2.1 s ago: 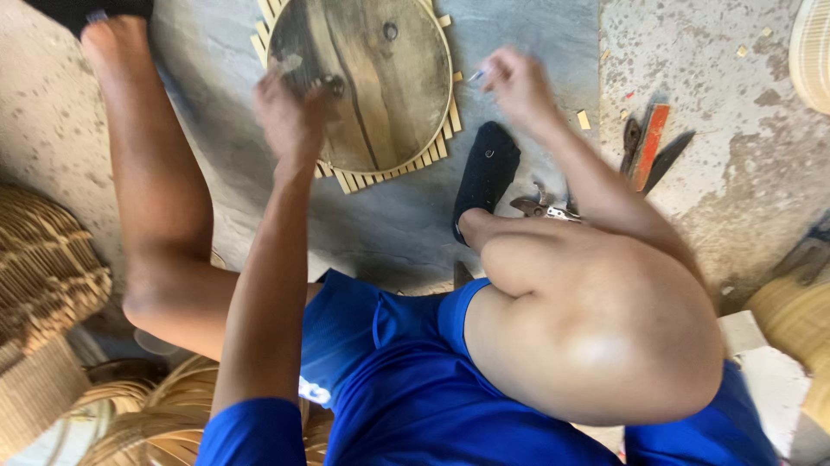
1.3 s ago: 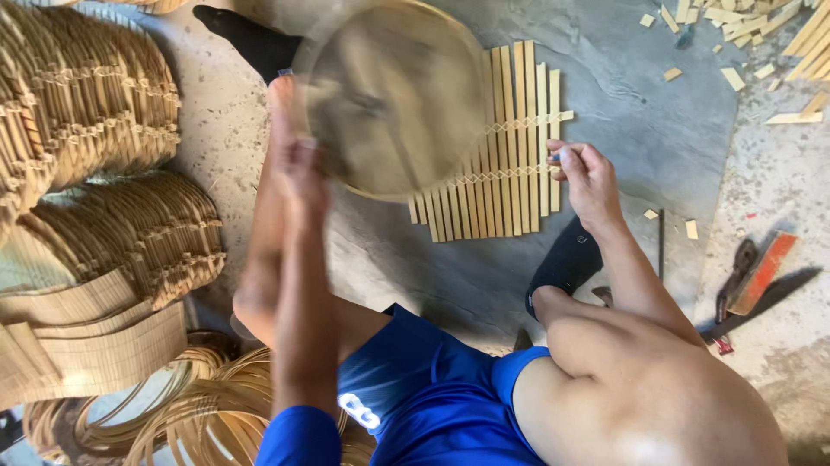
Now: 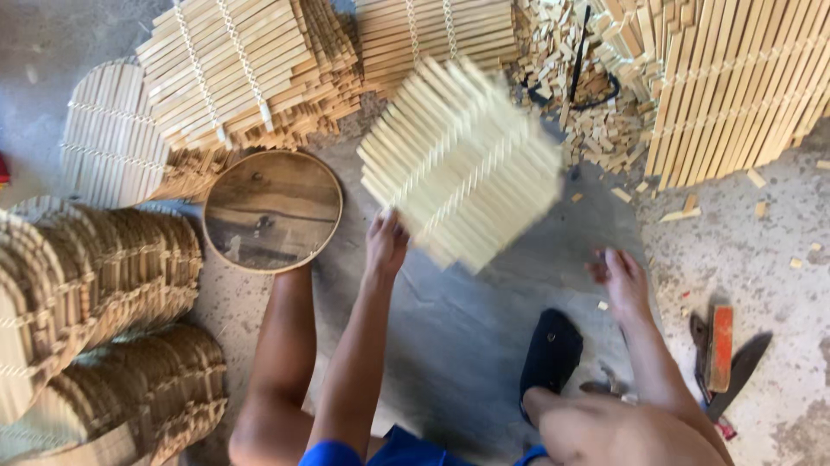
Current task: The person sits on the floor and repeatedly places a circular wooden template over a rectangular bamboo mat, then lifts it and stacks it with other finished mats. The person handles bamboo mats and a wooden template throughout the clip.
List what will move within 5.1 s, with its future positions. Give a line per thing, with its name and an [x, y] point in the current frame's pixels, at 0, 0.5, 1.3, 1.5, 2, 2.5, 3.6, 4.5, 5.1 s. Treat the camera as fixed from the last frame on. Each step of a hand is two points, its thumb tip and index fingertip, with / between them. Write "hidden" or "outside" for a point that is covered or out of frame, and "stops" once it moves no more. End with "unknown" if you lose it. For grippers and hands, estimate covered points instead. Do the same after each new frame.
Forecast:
round wooden template: [274, 211] [274, 211] [274, 211] [274, 211] [274, 211] [274, 211] [274, 211] [274, 211] [361, 222]
bamboo slat mat: [460, 164] [433, 22] [434, 33] [434, 33] [434, 33] [434, 33] [434, 33] [434, 33] hidden
bamboo slat mat: [739, 78] [739, 78] [739, 78] [764, 62] [767, 149] [447, 297] [451, 254] [476, 317] [476, 317]
small blue pen: [598, 260] [592, 287] [595, 286] [596, 286] [598, 286] [596, 284] [525, 244] [542, 271] [562, 257]
left hand: [392, 214]/[395, 209] [413, 85]/[410, 81] [624, 127]/[625, 134] [654, 120]/[644, 123] [577, 148]/[575, 149] [378, 290]/[380, 289] [394, 278]/[402, 276] [296, 238]/[296, 234] [343, 283]/[344, 282]
right hand: [610, 251]/[598, 251] [605, 281]/[596, 281] [601, 278]/[591, 284] [595, 266]/[586, 265] [602, 272]/[592, 272] [602, 264]/[593, 267] [526, 241]/[522, 243] [549, 259]/[544, 261] [576, 255]/[570, 258]

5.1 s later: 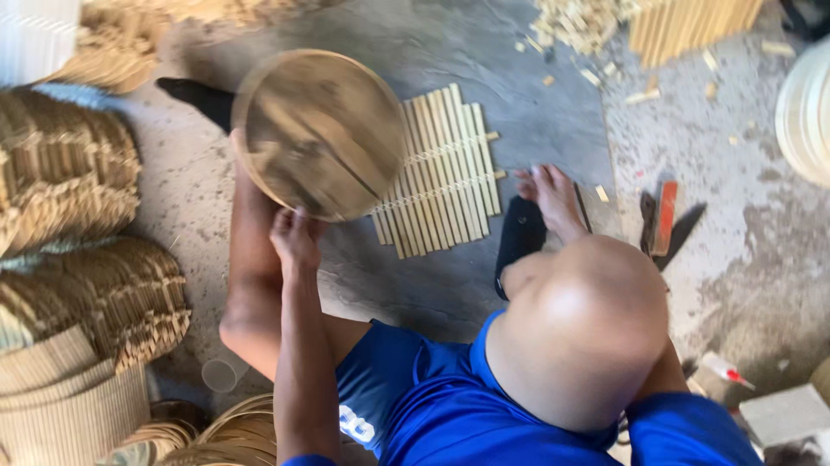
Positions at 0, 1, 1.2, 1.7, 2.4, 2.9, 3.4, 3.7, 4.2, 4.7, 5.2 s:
round wooden template: [320, 135] [434, 167] [436, 164] [436, 163] [432, 161] stops
small blue pen: [523, 173] [508, 179] [513, 175] [515, 170] [520, 162] [510, 159] stops
left hand: [303, 205]/[303, 205] [376, 214]/[374, 212] [371, 208]/[369, 206] [368, 206]/[368, 205] [363, 205]/[365, 207] [360, 198]/[361, 199] [354, 197]/[356, 195] [353, 197]/[355, 197] [358, 193]/[359, 193] stops
right hand: [536, 170]/[530, 174] [514, 171]/[512, 175] [521, 168]/[516, 173] [523, 162]/[516, 170] [531, 159]/[522, 166] [515, 153]/[509, 160] [515, 150]/[511, 155] stops

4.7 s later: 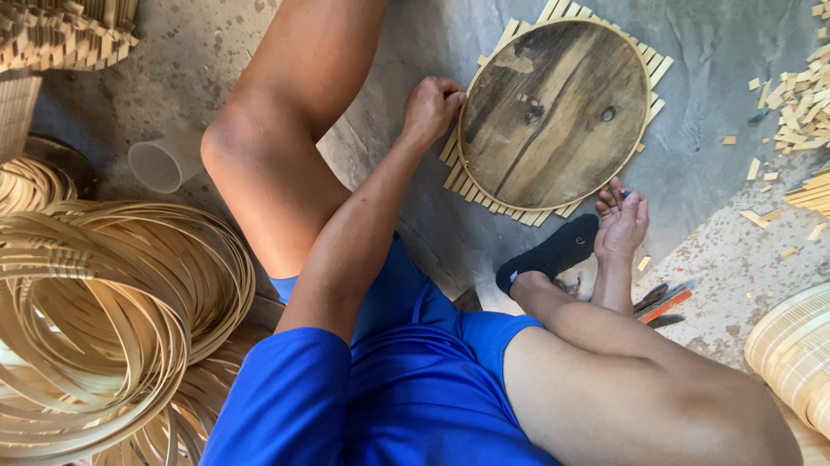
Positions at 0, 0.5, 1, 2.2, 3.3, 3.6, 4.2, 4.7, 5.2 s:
round wooden template: [554, 114] [553, 116] [551, 121] [546, 142] [551, 118] stops
small blue pen: [624, 194] [624, 194] [619, 198] [626, 214] [604, 243] [607, 234] [605, 215] [722, 134] hidden
left hand: [462, 95]/[462, 93] [462, 95]/[462, 93] [462, 96]/[459, 95] [460, 101]/[457, 115] [431, 102]/[436, 96] [438, 96]/[443, 92] [548, 132]/[572, 87] [538, 129]/[567, 85] [538, 131]/[570, 88]
right hand: [637, 193]/[626, 193] [636, 193]/[626, 192] [633, 197]/[623, 195] [639, 220]/[623, 217] [615, 247]/[608, 245] [623, 238]/[616, 239] [620, 222]/[611, 223] [726, 134]/[723, 128] [493, 28]/[495, 23]

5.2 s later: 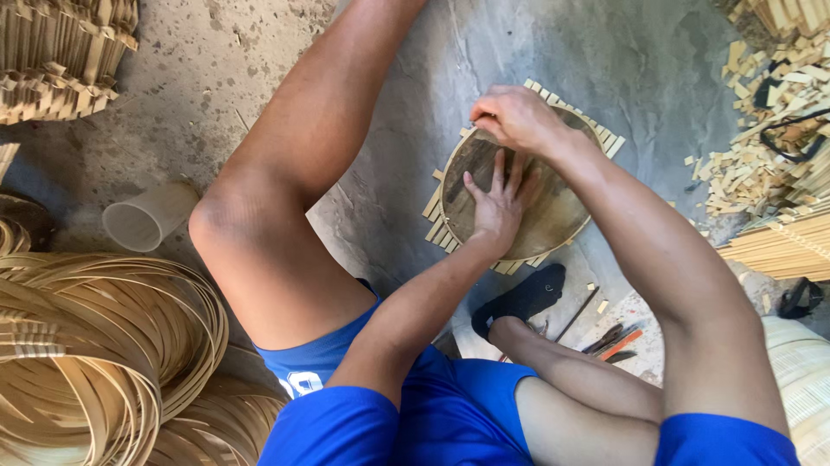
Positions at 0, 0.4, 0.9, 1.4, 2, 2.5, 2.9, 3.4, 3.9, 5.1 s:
small blue pen: hidden hidden hidden hidden [606, 211] [571, 267] [589, 268] hidden hidden hidden
left hand: [511, 207]/[539, 171] [513, 206]/[540, 169] [509, 209]/[539, 174] [507, 219]/[538, 184] [502, 258]/[536, 189] [497, 261]/[532, 195] [494, 213]/[529, 179] [513, 225]/[533, 183] [513, 221]/[536, 182] unknown
right hand: [476, 126]/[477, 121] [485, 112]/[481, 112] [505, 108]/[499, 107] [582, 130]/[583, 125] [606, 212]/[609, 213] [578, 261]/[581, 259] [590, 268]/[592, 263] [434, 224]/[432, 221] [439, 212]/[446, 213] [467, 267]/[473, 255]

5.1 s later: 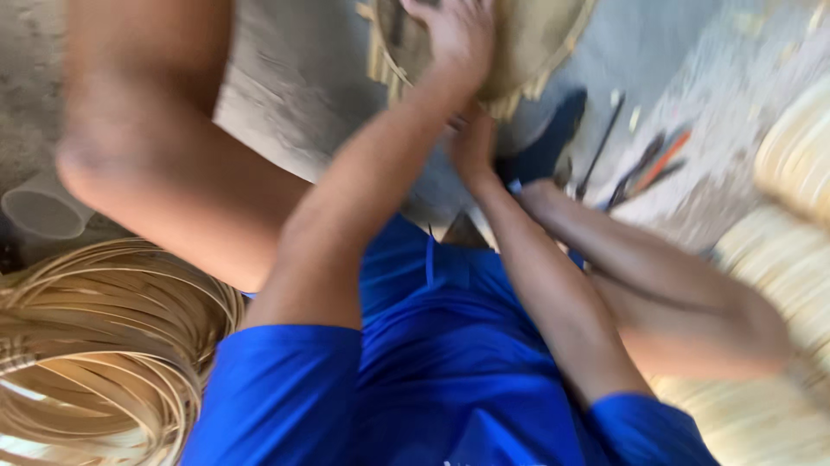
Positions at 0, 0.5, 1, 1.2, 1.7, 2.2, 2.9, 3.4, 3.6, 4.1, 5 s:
round wooden template: [482, 19] [482, 19] [482, 19] [482, 19] [482, 19] [489, 23] outside outside stops
bamboo slat mat: [499, 101] [499, 101] [499, 101] [499, 101] [499, 101] [499, 101] [499, 101] [527, 43] [525, 43] outside outside
small blue pen: hidden hidden hidden [538, 103] [565, 95] [593, 88] [602, 91] [588, 81] [589, 70] [638, 67] [596, 105]
right hand: [449, 122]/[452, 104] [416, 112]/[426, 99] [508, 110]/[518, 116] [536, 101]/[550, 107] [737, 74]/[739, 72] [598, 87]/[591, 84] [601, 90]/[595, 84] [595, 83]/[588, 81] [595, 67]/[585, 66] [652, 67]/[641, 64] [609, 106]/[596, 100]

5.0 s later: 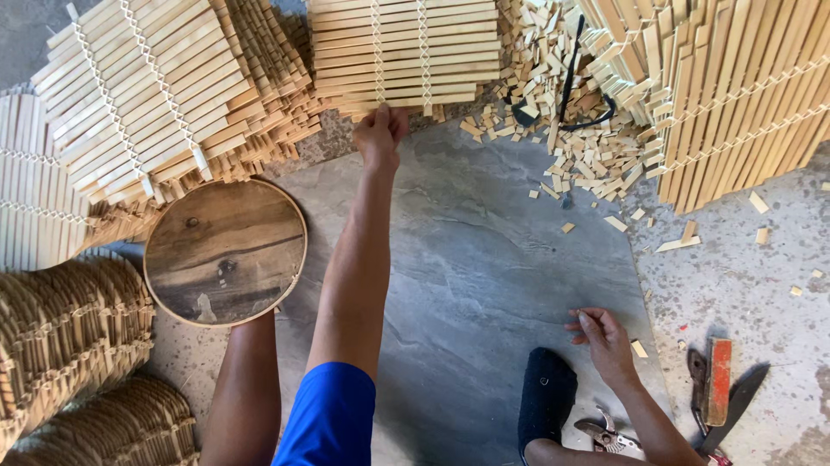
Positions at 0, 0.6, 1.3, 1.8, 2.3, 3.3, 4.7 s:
bamboo slat mat: [750, 97] [750, 97] [754, 82] [701, 137] [440, 275] [448, 261] [431, 307]
small blue pen: [575, 320] [579, 319] [570, 314] [568, 305] [566, 296] hidden hidden
left hand: [381, 104]/[389, 114] [400, 112]/[392, 126] [653, 131]/[640, 96] [533, 154]/[527, 162] [351, 300]/[349, 291] [383, 306]/[380, 299] [229, 334]/[229, 324]
right hand: [586, 317]/[576, 313] [587, 316]/[578, 311] [573, 316]/[567, 312] [577, 297]/[572, 295] [572, 296]/[570, 294] [534, 274]/[529, 272] [507, 322]/[500, 316]

